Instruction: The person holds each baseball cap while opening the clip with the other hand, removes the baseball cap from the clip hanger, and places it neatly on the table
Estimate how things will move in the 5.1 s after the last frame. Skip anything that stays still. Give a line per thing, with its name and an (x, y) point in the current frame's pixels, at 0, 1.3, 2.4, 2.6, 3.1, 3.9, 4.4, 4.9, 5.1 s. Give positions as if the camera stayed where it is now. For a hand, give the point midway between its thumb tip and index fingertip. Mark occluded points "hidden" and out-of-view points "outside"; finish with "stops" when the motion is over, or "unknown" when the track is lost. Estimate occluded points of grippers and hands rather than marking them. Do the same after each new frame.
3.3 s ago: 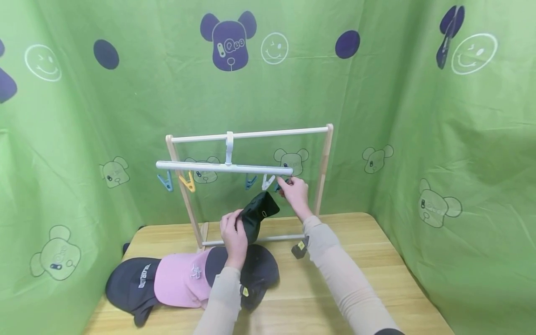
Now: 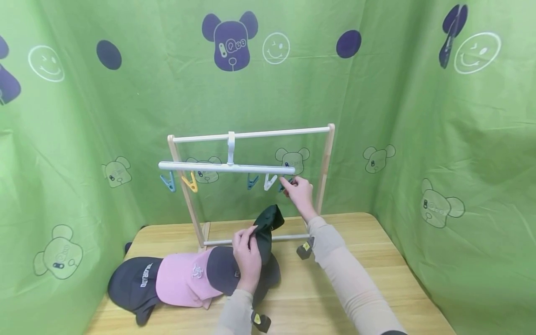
dark green baseball cap: (265, 234) (271, 242) (274, 248) (274, 250) (271, 255) (273, 260) (274, 262) stops
left hand: (269, 228) (279, 238) (288, 245) (290, 247) (296, 250) (301, 256) (302, 258) stops

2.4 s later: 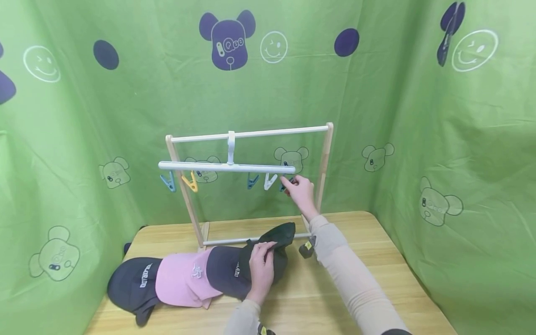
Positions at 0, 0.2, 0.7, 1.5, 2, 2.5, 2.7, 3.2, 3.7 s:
dark green baseball cap: (273, 248) (273, 250) (271, 255) (273, 259) (273, 261) stops
left hand: (287, 244) (290, 246) (295, 250) (300, 255) (301, 257) (302, 259) (303, 260) (303, 264) (303, 265)

